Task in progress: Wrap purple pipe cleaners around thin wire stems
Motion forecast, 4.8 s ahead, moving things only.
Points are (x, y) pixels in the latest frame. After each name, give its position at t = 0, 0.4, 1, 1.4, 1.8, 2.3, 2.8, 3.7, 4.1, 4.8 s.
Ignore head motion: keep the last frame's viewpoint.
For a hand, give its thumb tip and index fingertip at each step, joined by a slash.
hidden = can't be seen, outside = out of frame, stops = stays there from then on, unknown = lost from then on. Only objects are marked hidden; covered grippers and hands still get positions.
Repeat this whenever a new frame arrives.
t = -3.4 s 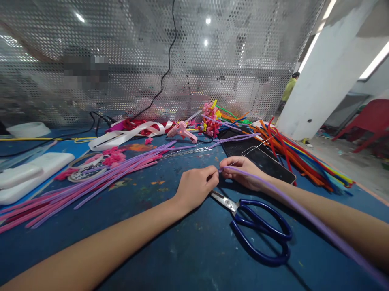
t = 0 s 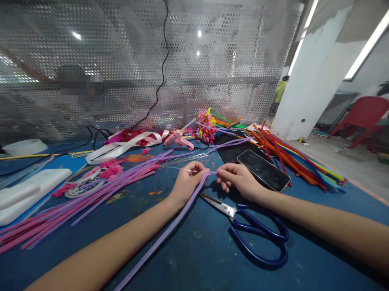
purple pipe cleaner: (173, 225) (173, 225) (173, 224) (171, 221) (201, 220) (130, 156) (204, 129) (175, 146) (195, 122) (151, 140)
thin wire stem: (179, 168) (179, 169) (179, 170) (179, 170) (180, 168) (182, 166) (183, 166) (197, 158) (187, 149) (163, 127)
left hand: (210, 170)/(204, 171) (213, 172)/(208, 168) (214, 172)/(205, 169) (212, 171)/(211, 170) (216, 176)/(214, 175) (217, 176)/(208, 177) (218, 177)/(219, 170) (216, 176)/(219, 161) (216, 182)/(224, 182) (212, 164)/(210, 163)
right hand: (218, 170)/(217, 176) (216, 174)/(217, 176) (218, 173)/(222, 175) (218, 171)/(217, 175) (219, 172)/(219, 179) (215, 180)/(218, 192) (216, 181)/(214, 188) (223, 162)/(216, 167) (219, 187)/(216, 193) (228, 162)/(220, 164)

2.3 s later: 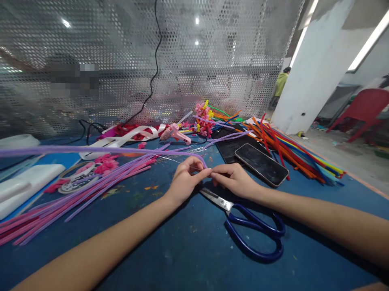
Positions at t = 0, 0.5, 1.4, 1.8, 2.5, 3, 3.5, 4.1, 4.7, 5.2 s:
purple pipe cleaner: (119, 150) (199, 122) (167, 140) (188, 114) (138, 133) (111, 118) (152, 118) (162, 135) (128, 131) (156, 132)
thin wire stem: (176, 161) (177, 160) (191, 152) (180, 143) (152, 119) (164, 159) (177, 198) hidden hidden hidden
left hand: (212, 170)/(203, 172) (214, 171)/(215, 164) (211, 171)/(215, 155) (211, 177)/(219, 177) (206, 158)/(204, 158) (207, 167)/(210, 167) (203, 179)/(210, 181) (209, 168)/(209, 172) (210, 174)/(212, 175) (212, 166)/(213, 170)
right hand: (211, 175)/(214, 187) (212, 176)/(209, 183) (219, 156)/(212, 161) (214, 182)/(212, 188) (224, 156)/(215, 158) (222, 178)/(211, 180) (217, 192)/(209, 192) (229, 173)/(226, 175) (226, 173)/(222, 176) (243, 178)/(242, 178)

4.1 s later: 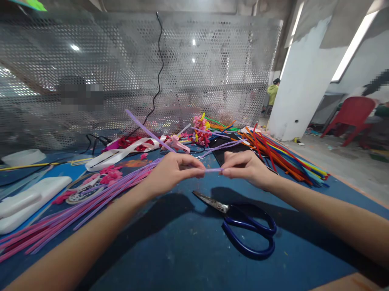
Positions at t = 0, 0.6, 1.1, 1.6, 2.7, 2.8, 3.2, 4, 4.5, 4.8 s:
purple pipe cleaner: (167, 147) (141, 145) (163, 145) (150, 174) (144, 160) (143, 155) (159, 142) (153, 147) (178, 173) (162, 165)
right hand: (222, 176)/(220, 178) (221, 177)/(217, 180) (232, 179)/(231, 179) (222, 171)/(220, 174) (224, 171)/(214, 172) (221, 174)/(213, 174) (224, 184)/(219, 187) (226, 174)/(223, 179) (227, 155)/(226, 158) (225, 168)/(222, 173)

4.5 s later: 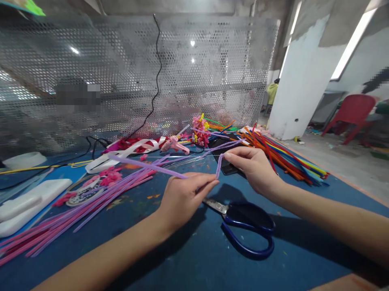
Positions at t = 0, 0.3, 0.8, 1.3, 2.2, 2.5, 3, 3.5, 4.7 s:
purple pipe cleaner: (176, 175) (160, 167) (174, 167) (165, 159) (174, 162) (157, 160) (177, 178) (153, 149) (147, 143)
left hand: (216, 184)/(219, 180) (207, 175)/(209, 172) (211, 179)/(213, 177) (207, 175)/(209, 173) (211, 176)/(212, 179) (200, 175)/(203, 175) (210, 179)/(214, 178) (194, 166)/(196, 165) (181, 162)/(184, 164)
right hand: (225, 156)/(224, 159) (223, 169)/(220, 174) (223, 157)/(220, 160) (218, 177)/(213, 178) (228, 158)/(222, 165) (220, 183)/(214, 187) (224, 157)/(215, 161) (209, 178)/(205, 181) (209, 170)/(206, 176)

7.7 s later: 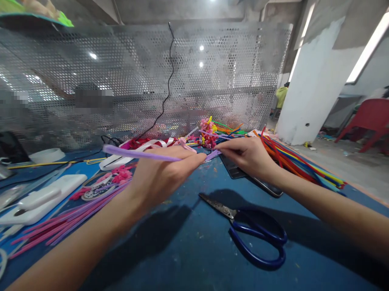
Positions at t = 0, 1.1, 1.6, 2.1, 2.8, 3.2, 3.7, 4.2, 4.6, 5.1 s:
purple pipe cleaner: (176, 159) (179, 156) (197, 160) (166, 152) (197, 156) (208, 163) (203, 156) (194, 153) (207, 159) (213, 162)
thin wire stem: hidden hidden (182, 187) (190, 183) (200, 178) hidden hidden hidden hidden hidden
left hand: (201, 164)/(205, 161) (206, 167)/(211, 164) (197, 161)/(198, 171) (200, 167)/(204, 165) (195, 161)/(198, 158) (202, 172)/(204, 169) (197, 166)/(199, 166) (183, 153)/(188, 155) (199, 170)/(204, 167) (202, 171)/(207, 165)
right hand: (221, 151)/(214, 153) (227, 136)/(228, 142) (221, 168)/(220, 168) (220, 171)/(215, 175) (219, 173)/(213, 175) (224, 147)/(220, 153) (228, 139)/(221, 145) (221, 172)/(220, 176) (225, 147)/(220, 150) (227, 143)/(222, 147)

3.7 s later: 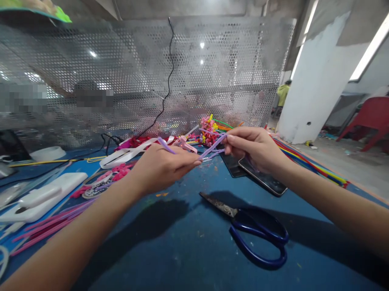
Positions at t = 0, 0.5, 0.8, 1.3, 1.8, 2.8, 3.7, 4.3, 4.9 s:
purple pipe cleaner: (204, 155) (194, 151) (208, 158) (214, 161) (208, 153) (202, 159) (212, 137) (212, 167) (214, 168)
thin wire stem: hidden hidden hidden hidden hidden hidden (218, 144) (212, 175) (215, 176)
left hand: (198, 165)/(200, 165) (183, 152)/(188, 153) (199, 169)/(204, 166) (202, 170)/(208, 164) (196, 162)/(200, 157) unknown
right hand: (229, 138)/(222, 144) (222, 171)/(221, 175) (226, 146)/(221, 148) (228, 142)/(223, 145) (228, 144)/(226, 150) (226, 166)/(219, 171) (223, 151)/(218, 151) (222, 153)/(206, 157) (219, 156)/(207, 160)

